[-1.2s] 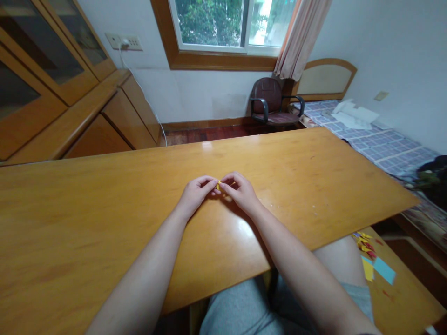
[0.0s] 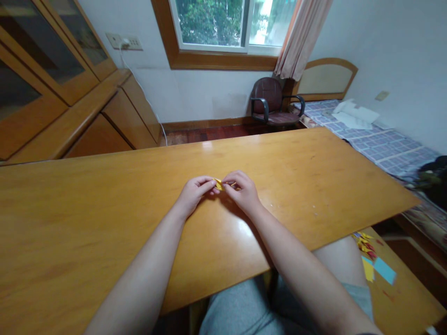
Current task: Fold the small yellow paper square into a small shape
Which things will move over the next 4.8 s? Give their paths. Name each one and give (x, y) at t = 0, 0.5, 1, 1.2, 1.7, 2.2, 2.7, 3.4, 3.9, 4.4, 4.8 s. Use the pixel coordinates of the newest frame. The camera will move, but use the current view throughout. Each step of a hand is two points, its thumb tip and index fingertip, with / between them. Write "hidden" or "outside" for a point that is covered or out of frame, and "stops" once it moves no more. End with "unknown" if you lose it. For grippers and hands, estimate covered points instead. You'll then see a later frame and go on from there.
small folded yellow paper: (219, 185) (218, 185) (218, 185) (218, 184) (218, 185) (220, 183) (220, 183) (221, 179) stops
right hand: (225, 185)/(223, 186) (226, 186)/(222, 189) (225, 188)/(222, 189) (225, 188)/(221, 189) (225, 188)/(221, 189) (221, 184)/(222, 183) (221, 185)/(224, 182) (222, 184)/(226, 173) (224, 182)/(229, 172) stops

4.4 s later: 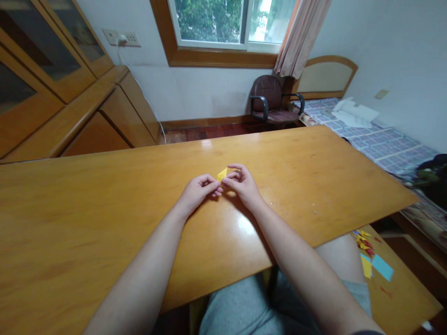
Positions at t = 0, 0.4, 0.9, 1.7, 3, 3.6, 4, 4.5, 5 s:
small folded yellow paper: (222, 175) (223, 175) (222, 178) (219, 179) (216, 183) stops
left hand: (222, 183)/(218, 187) (222, 184)/(218, 187) (221, 182)/(219, 186) (220, 183)/(216, 173) (218, 180)/(210, 178) (217, 182)/(214, 178) stops
right hand: (224, 181)/(230, 169) (223, 181)/(230, 168) (222, 182)/(228, 170) (223, 181)/(228, 172) (219, 186)/(221, 183) stops

